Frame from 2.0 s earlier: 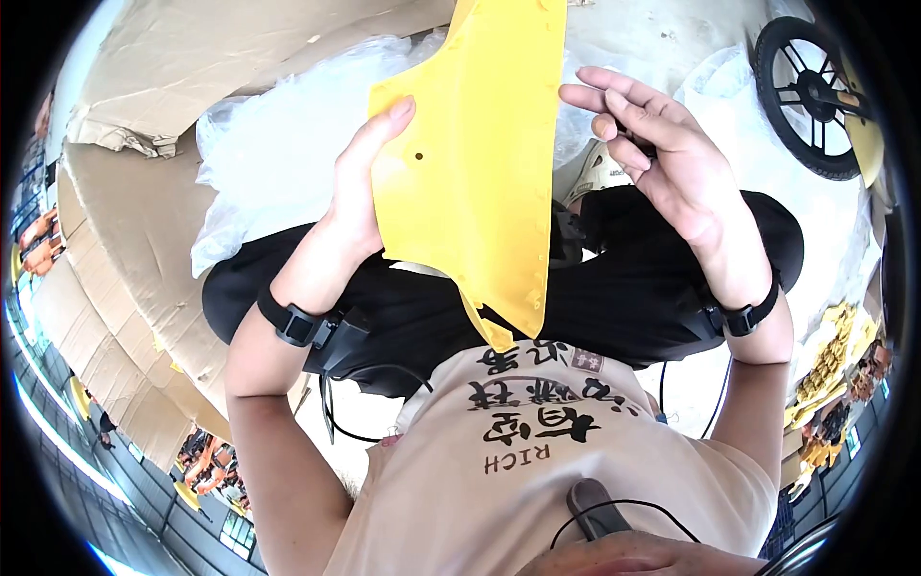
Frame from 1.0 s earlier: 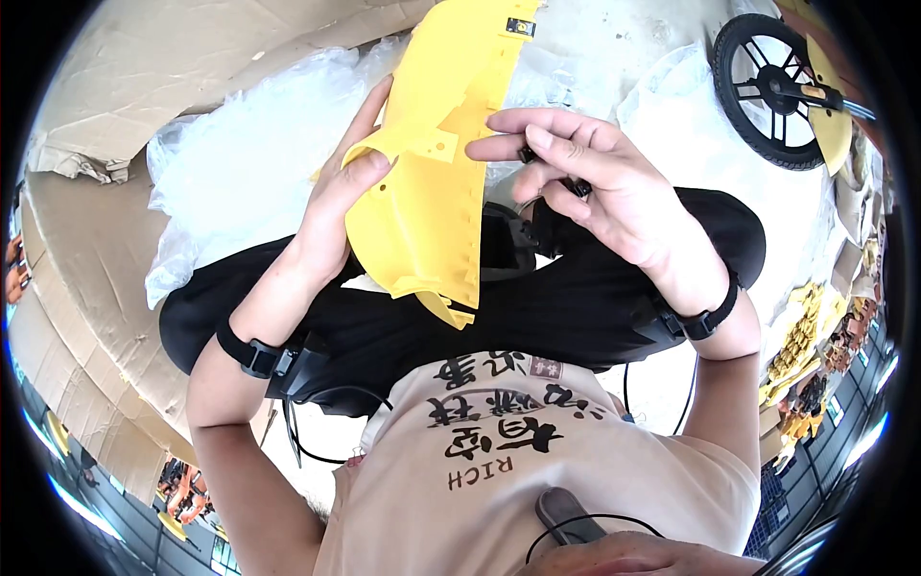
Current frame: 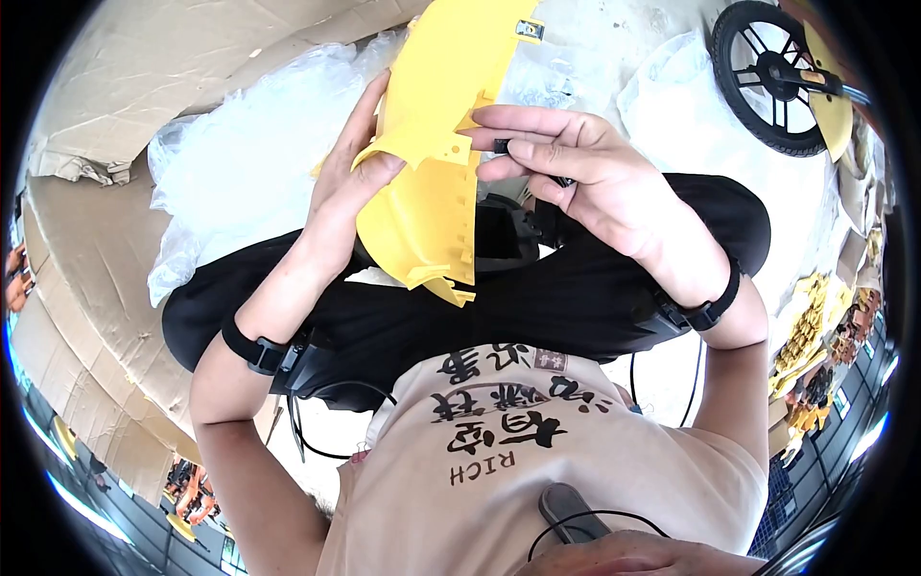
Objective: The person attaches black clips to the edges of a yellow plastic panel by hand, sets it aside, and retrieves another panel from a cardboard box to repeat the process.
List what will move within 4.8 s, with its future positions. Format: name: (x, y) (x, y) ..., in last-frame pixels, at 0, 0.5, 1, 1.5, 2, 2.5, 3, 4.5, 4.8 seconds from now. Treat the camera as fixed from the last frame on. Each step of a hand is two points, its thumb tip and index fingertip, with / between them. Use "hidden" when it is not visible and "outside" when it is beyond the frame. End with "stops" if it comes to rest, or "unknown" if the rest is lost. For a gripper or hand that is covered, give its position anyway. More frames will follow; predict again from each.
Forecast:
yellow plastic panel: (429, 137) (424, 111) (425, 105) (423, 113) (439, 122) (438, 139) (405, 134) (407, 151) (419, 181)
small black clip: (502, 145) (493, 151) (495, 145) (488, 161) (480, 176) (480, 150) (424, 102) (388, 71) (404, 77)
left hand: (402, 147)/(390, 80) (417, 159)/(362, 63) (420, 154)/(349, 64) (393, 168)/(358, 67) (409, 163)/(377, 68) (408, 168)/(388, 83) (379, 146)/(351, 79) (365, 129)/(376, 112) (380, 136)/(407, 136)
right hand: (521, 130)/(481, 114) (520, 143)/(491, 129) (521, 139)/(494, 122) (505, 161)/(486, 141) (497, 175)/(481, 153) (512, 132)/(484, 134) (516, 142)/(477, 123) (502, 161)/(479, 144) (497, 153)/(475, 155)

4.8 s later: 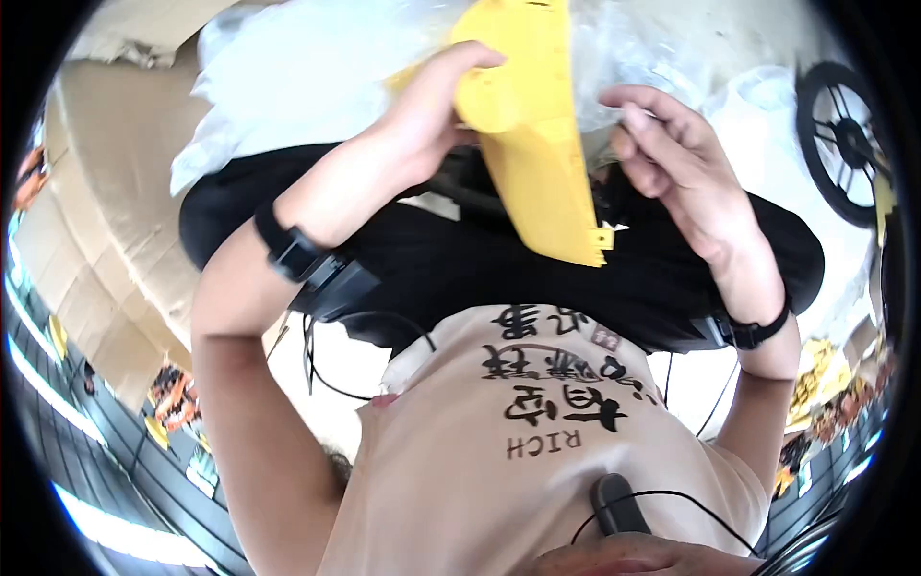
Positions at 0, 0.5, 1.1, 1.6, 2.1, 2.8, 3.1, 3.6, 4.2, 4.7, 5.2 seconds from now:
yellow plastic panel: (525, 112) (528, 147) (537, 94) (541, 109) (535, 115) (528, 121) (512, 135) (507, 140) (516, 145) (518, 90) (517, 81)
small black clip: (538, 3) (539, 1) outside (553, 14) (548, 25) (541, 39) (541, 75) (540, 80) (549, 82) (486, 4) outside
small black clip: (632, 124) (633, 134) (597, 115) (584, 141) (583, 147) (568, 170) (559, 201) (567, 205) (574, 208) (553, 134) (516, 96)
small black clip: hidden hidden hidden hidden hidden hidden hidden (618, 109) (630, 93) (619, 104) (648, 105)
left hand: (501, 51)/(519, 64) (506, 86)/(489, 49) (503, 40)/(524, 53) (518, 50)/(529, 65) unknown
right hand: (635, 108)/(603, 103) (635, 144)/(612, 107) (616, 117)/(593, 114) (604, 146)/(594, 143) (604, 146)/(595, 144) (581, 168)/(579, 165) (560, 205)/(576, 200) (614, 117)/(583, 77) (616, 88)/(601, 82) (637, 102)/(599, 84) (671, 107)/(637, 87)

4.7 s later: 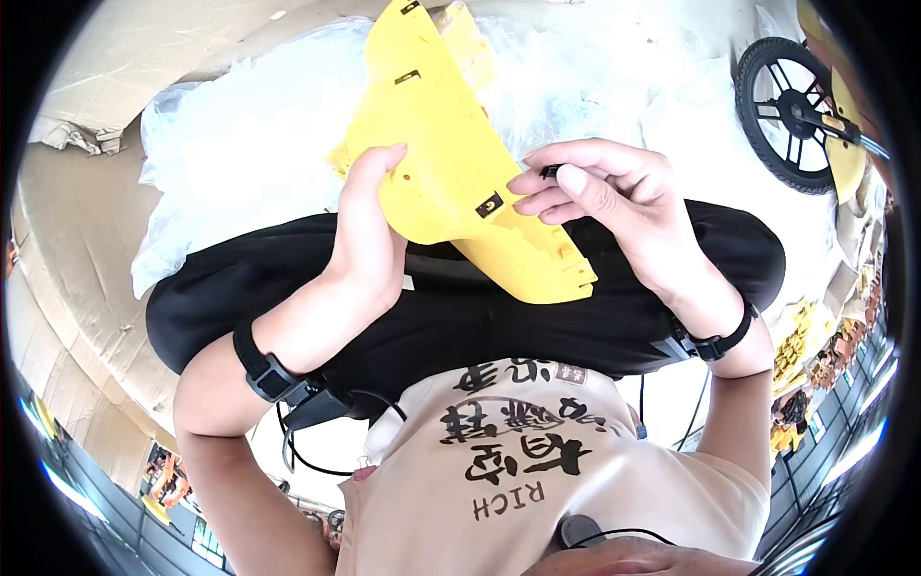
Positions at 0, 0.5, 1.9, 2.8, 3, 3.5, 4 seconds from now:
yellow plastic panel: (449, 166) (448, 152) (427, 144) (414, 134) (427, 126) (439, 125) (436, 130)
small black clip: (407, 76) (379, 59) (339, 69) (327, 55) (315, 57) (310, 65) (311, 71)
small black clip: (489, 206) (449, 168) (413, 143) (404, 131) (395, 113) (394, 98) (397, 108)
small black clip: (551, 171) (581, 171) (561, 192) (543, 186) (546, 144) (552, 108) (544, 126)
left hand: (403, 133)/(433, 129) (384, 122)/(415, 119) (356, 127)/(387, 119) (347, 112)/(368, 102) (342, 109)/(366, 101) (348, 117)/(384, 109) (348, 125)/(384, 115)
right hand: (570, 167)/(530, 151) (606, 169)/(568, 152) (582, 189)/(571, 177) (557, 184)/(545, 171) (556, 190)/(556, 134) (539, 191)/(570, 90) (542, 188)/(562, 119)

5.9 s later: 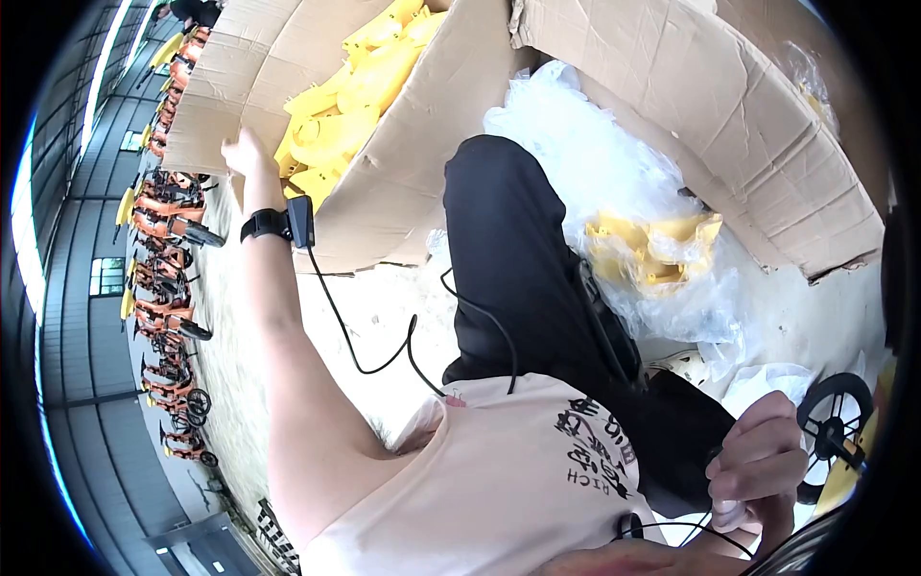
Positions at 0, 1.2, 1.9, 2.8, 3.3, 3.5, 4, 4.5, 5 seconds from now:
yellow plastic panel: (622, 245) (622, 245) (622, 245) (622, 245) (622, 245) (622, 245) (636, 226) (636, 201) (636, 217)
clear plastic bag: (619, 252) (619, 252) (619, 252) (627, 234) (627, 223) (631, 225) (636, 224) (634, 196) (630, 204)
left hand: (249, 133)/(240, 132) (747, 246)/(758, 243) (736, 230)/(742, 228) (655, 259)/(659, 239) (650, 250)/(651, 244) (670, 266)/(663, 245) (709, 235)/(701, 232) (699, 220)/(706, 220) (664, 241)/(666, 229)
right hand: (705, 505)/(715, 509) (721, 342)/(720, 336) (699, 312)/(717, 303) (701, 312)/(709, 302) (708, 317)/(709, 314) (727, 318)/(728, 316) (750, 341)/(749, 334) (755, 338)/(752, 336) (744, 327)/(745, 327)

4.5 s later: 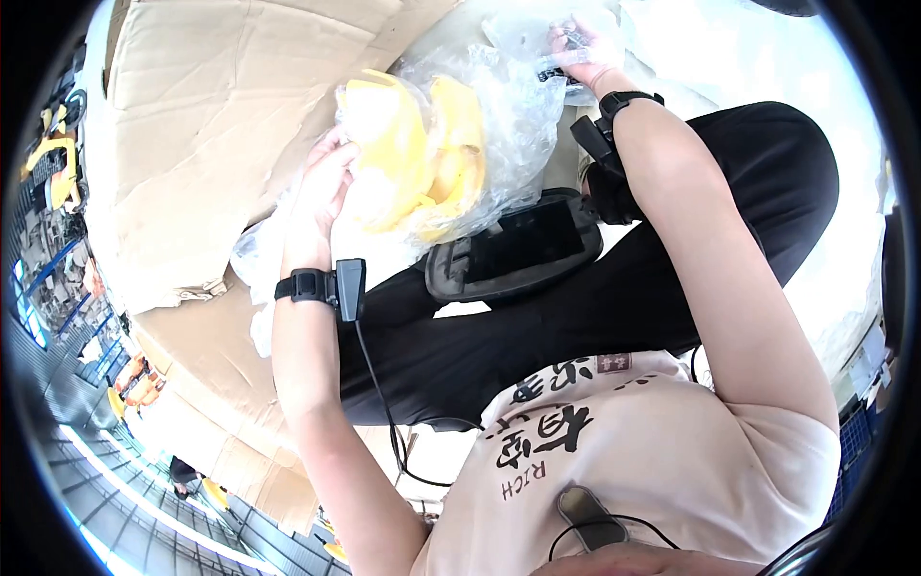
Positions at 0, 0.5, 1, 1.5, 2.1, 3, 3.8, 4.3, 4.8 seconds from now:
yellow plastic panel: (386, 148) (407, 145) (399, 146) (399, 147) (429, 121) (269, 250) (238, 334) (208, 308) (263, 271)
clear plastic bag: (377, 156) (389, 159) (356, 171) (318, 181) (412, 116) (234, 291) (213, 357) (159, 340) (163, 320)
handful of black clips: (571, 40) hidden hidden hidden hidden hidden hidden (562, 53) (546, 61)
left hand: (363, 141)/(371, 119) (395, 185)/(385, 173) (282, 178)/(281, 168) (131, 289)/(135, 294) (421, 103)/(435, 63) (178, 331)/(181, 326) (148, 355)/(150, 346) (92, 476)/(87, 461) (77, 470)/(68, 455)
right hand: (574, 13)/(569, 19) (556, 27)/(557, 25) (561, 25)/(563, 28) (560, 25)/(561, 28) (553, 26)/(554, 28) (551, 21)/(552, 23) (546, 20)/(548, 27) (545, 36)/(547, 39) (559, 65)/(570, 66)

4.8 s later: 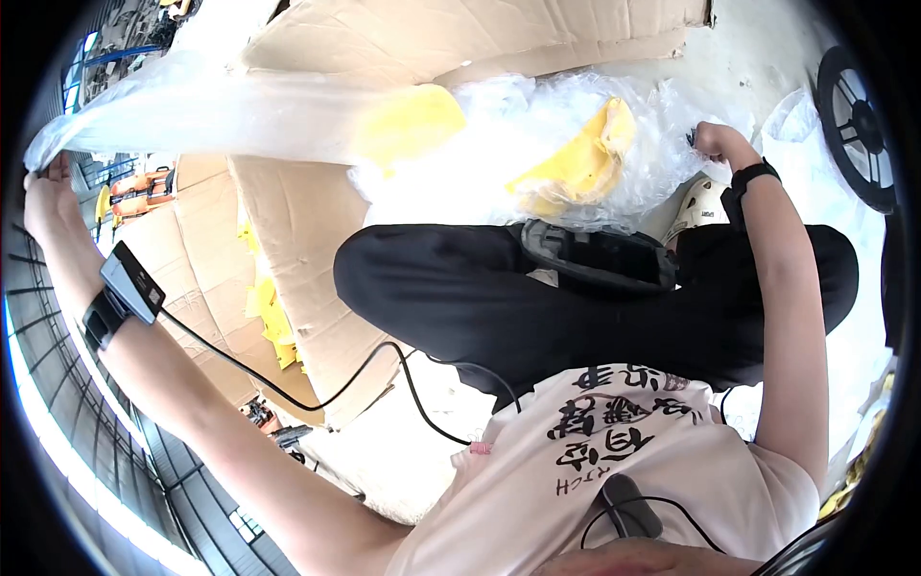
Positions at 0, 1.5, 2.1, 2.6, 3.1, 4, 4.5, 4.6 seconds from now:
yellow plastic panel: (409, 130) (475, 131) (492, 131) (491, 109) (478, 48) (584, 100) (593, 112) (594, 116)
clear plastic bag: (245, 118) (357, 125) (381, 113) stops
handful of black clips: (695, 138) hidden hidden hidden hidden (718, 115) (723, 102) (721, 100)
left hand: (42, 181)/(46, 159) (412, 156)/(408, 158) (456, 117)/(445, 104) (464, 107)/(436, 112) (389, 60)/(403, 68) (532, 88)/(552, 70) (577, 96)/(556, 47) (579, 98)/(558, 50)
right hand: (702, 146)/(709, 152) (726, 192)/(714, 180) (716, 158)/(705, 154) (715, 155)/(705, 146) (701, 116)/(678, 111) (723, 75)/(687, 86) (725, 67)/(699, 85) (723, 64)/(704, 90)

